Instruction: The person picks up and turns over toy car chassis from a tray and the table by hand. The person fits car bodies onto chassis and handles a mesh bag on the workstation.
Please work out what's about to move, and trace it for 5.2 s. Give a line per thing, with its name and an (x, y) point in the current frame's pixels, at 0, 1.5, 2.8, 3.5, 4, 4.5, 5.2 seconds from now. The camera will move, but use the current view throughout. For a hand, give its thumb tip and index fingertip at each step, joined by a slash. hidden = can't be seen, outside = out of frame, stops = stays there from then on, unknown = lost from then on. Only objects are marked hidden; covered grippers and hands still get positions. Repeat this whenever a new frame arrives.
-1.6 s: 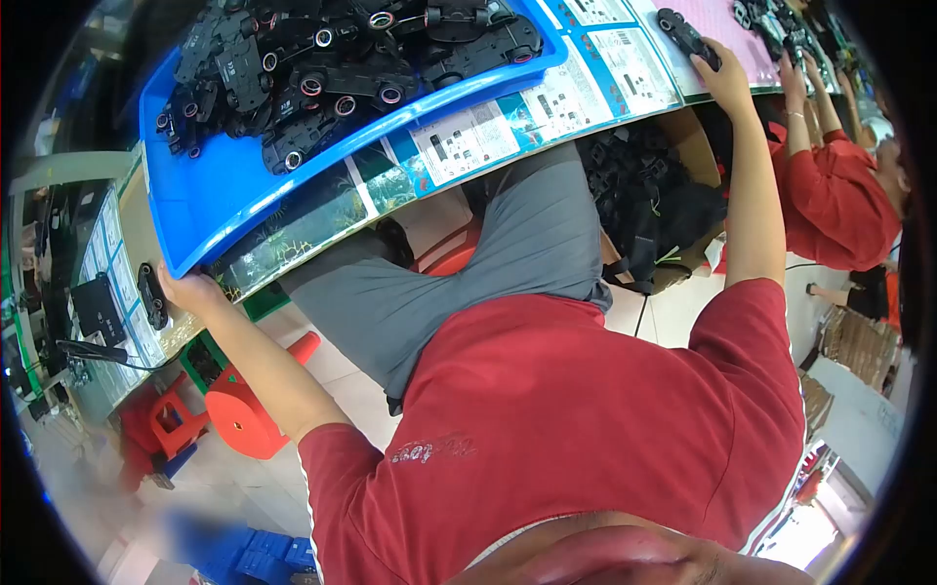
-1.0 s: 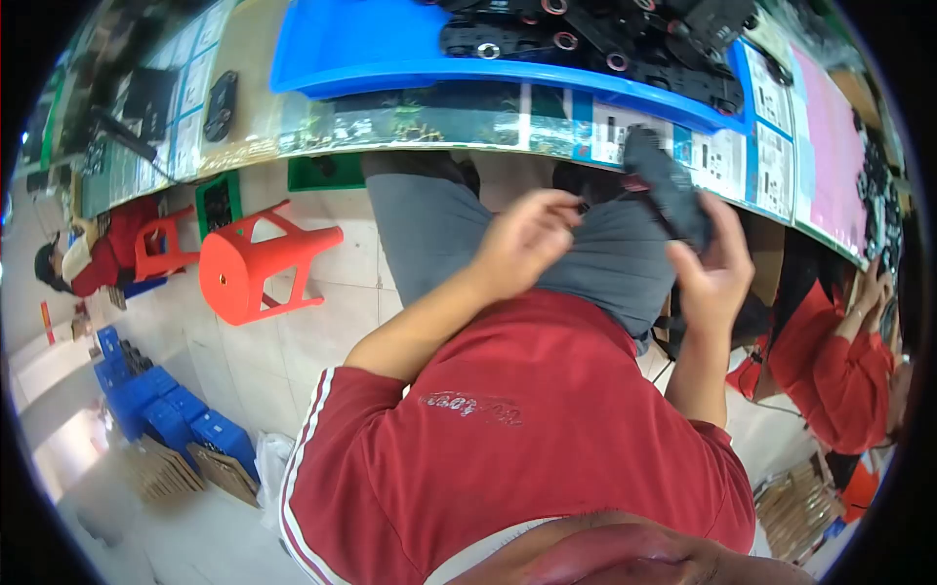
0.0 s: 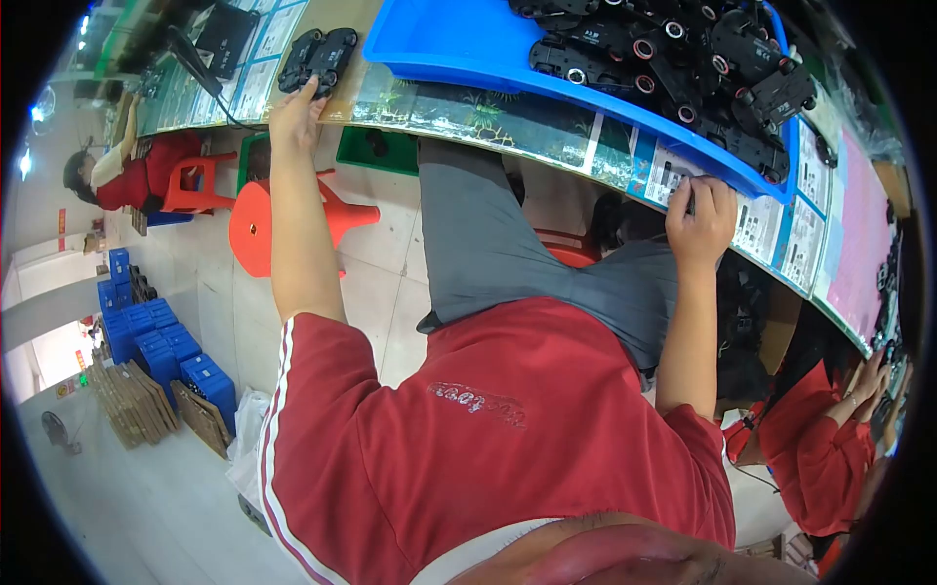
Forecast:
black toy car with body fitted: (334, 60) (284, 53) stops
black toy car with body fitted: (300, 60) (264, 58) stops
black toy car chassis: (780, 95) (780, 95) (781, 92) (796, 199) (801, 201) stops
left hand: (317, 78)/(315, 82) (265, 77)/(255, 93) (378, 49)/(374, 41) (363, 55)/(357, 47) unknown
right hand: (693, 182)/(695, 183) (692, 181)/(693, 182) (749, 87)/(817, 105) (788, 208)/(802, 215) unknown

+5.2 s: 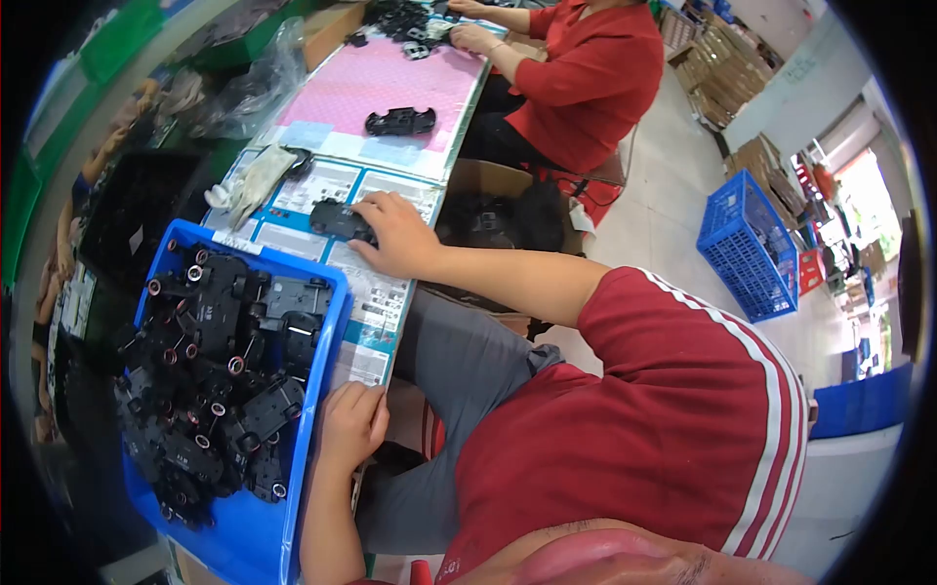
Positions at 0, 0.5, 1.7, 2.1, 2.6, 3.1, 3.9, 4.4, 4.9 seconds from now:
black toy car chassis: (344, 222) (347, 225) (400, 116) (395, 121) (402, 140) (388, 441) outside outside outside
black toy car body: (400, 123) (400, 123) (400, 123) (396, 129) (404, 146) hidden hidden hidden hidden
left hand: (385, 401)/(385, 393) (384, 399)/(382, 392) (346, 444)/(333, 433) (345, 445)/(333, 434) (343, 448)/(335, 443) (395, 445)/(380, 422) outside outside (271, 584)/outside
right hand: (359, 245)/(361, 208) (362, 246)/(363, 210) (418, 118)/(413, 97) (411, 120)/(404, 102) (412, 148)/(414, 126) (431, 427)/(388, 412) (337, 367)/(362, 362) (338, 368)/(362, 361) (254, 338)/(230, 315)

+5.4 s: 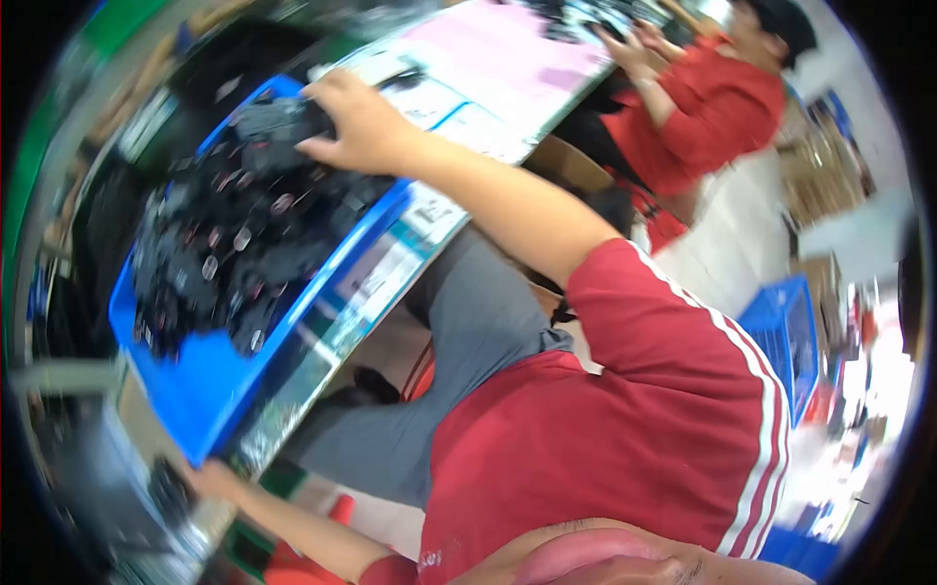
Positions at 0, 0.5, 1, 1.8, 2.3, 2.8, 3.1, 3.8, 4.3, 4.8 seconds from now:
black toy car chassis: (281, 123) (441, 135) stops
left hand: (192, 449)/(184, 451) (193, 449)/(185, 448) (194, 448)/(189, 451) (198, 450)/(190, 449) (199, 450)/(194, 451) (200, 450)/(194, 448) (214, 458)/(210, 456) (396, 319)/(390, 317) (404, 302)/(402, 295) (404, 303)/(403, 296)
right hand: (310, 142)/(310, 93) (451, 156)/(464, 128) (445, 155)/(460, 126) (440, 151)/(455, 123) stops

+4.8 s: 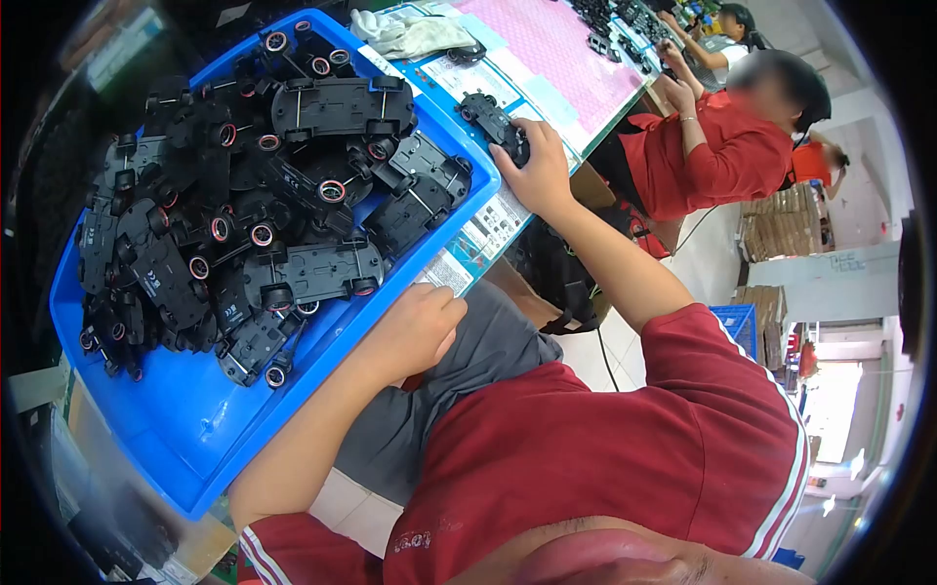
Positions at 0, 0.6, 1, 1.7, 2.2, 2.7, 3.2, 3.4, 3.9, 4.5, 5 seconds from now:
black toy car chassis: (495, 127) (497, 127) (497, 128) (498, 127) (498, 128) (520, 159) (521, 160) (522, 148) (525, 122) (583, 104) (588, 109)
right hand: (501, 149)/(520, 124) (501, 150)/(521, 124) (500, 151)/(520, 126) (502, 147)/(522, 122) (501, 149)/(522, 125) (502, 149)/(521, 126) (499, 149)/(521, 124) (500, 148)/(522, 126) (531, 141)/(541, 118) (593, 125)/(592, 95) (584, 119)/(598, 101)

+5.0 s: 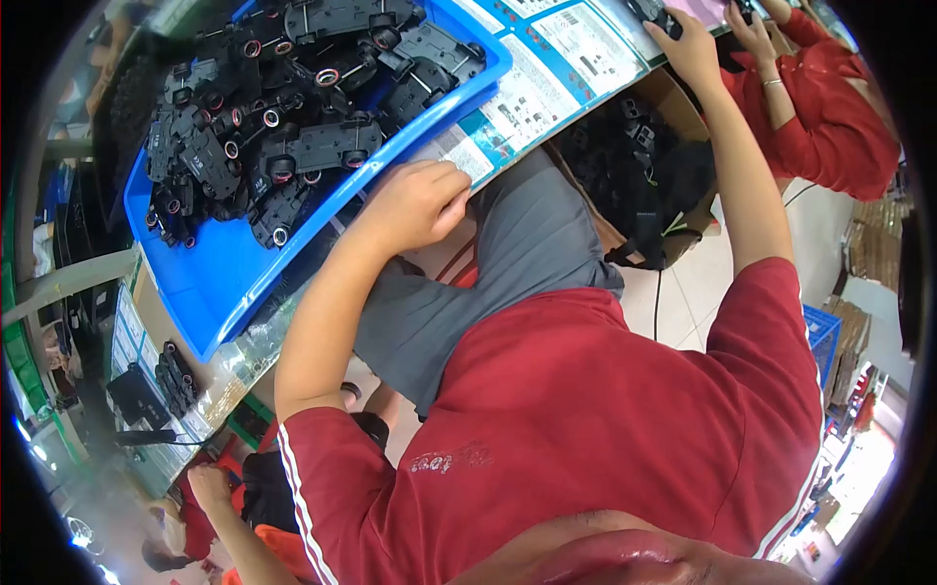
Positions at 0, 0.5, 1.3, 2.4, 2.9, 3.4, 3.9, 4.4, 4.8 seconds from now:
black toy car chassis: (654, 13) (622, 55) (521, 186) (246, 389) (207, 368) (190, 362) stops
left hand: (466, 196)/(463, 191) (464, 196)/(463, 188) (519, 217)/(524, 184) (242, 391)/(231, 380) (212, 379)/(210, 382) (192, 382)/(200, 389) (210, 372)/(214, 383) (201, 332)/(202, 339) (202, 338)/(201, 341)
right hand: (651, 24)/(670, 8) (652, 23)/(672, 18) (553, 214)/(559, 162) (538, 52)/(549, 48) (538, 54)/(547, 47) (540, 55)/(547, 48) (539, 54)/(547, 47) (539, 56)/(549, 48) (537, 58)/(542, 51)

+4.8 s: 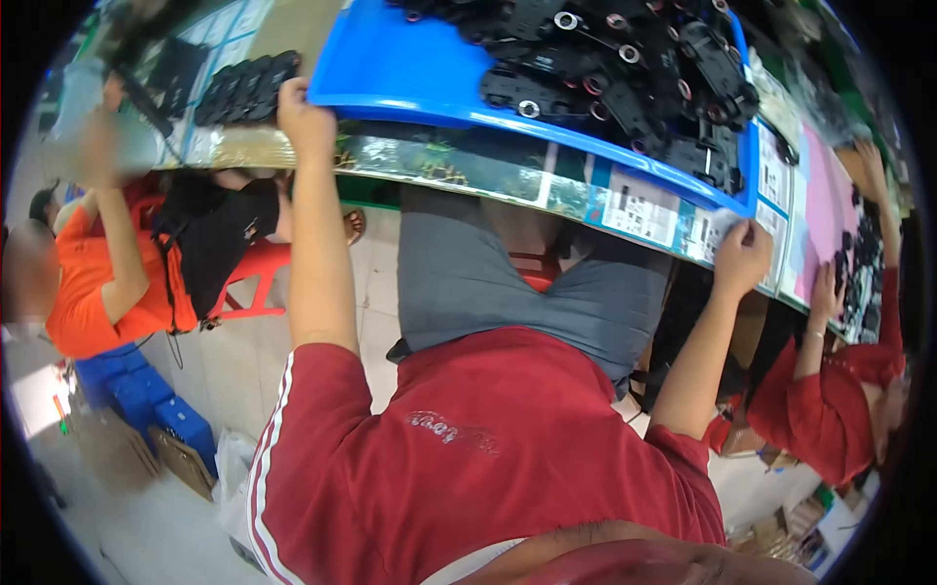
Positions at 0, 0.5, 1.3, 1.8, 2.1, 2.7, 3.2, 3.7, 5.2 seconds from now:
black toy car chassis: (717, 73) (717, 73) (798, 169) (773, 191) (769, 186) (770, 186) (769, 186) (770, 185) hidden
right hand: (748, 221)/(751, 220) (764, 204)/(775, 197) (787, 199)/(816, 201) (767, 209)/(792, 210) (763, 193)/(786, 197) (764, 198)/(787, 204) (763, 196)/(785, 204) (763, 196)/(785, 202) (767, 201)/(785, 211)

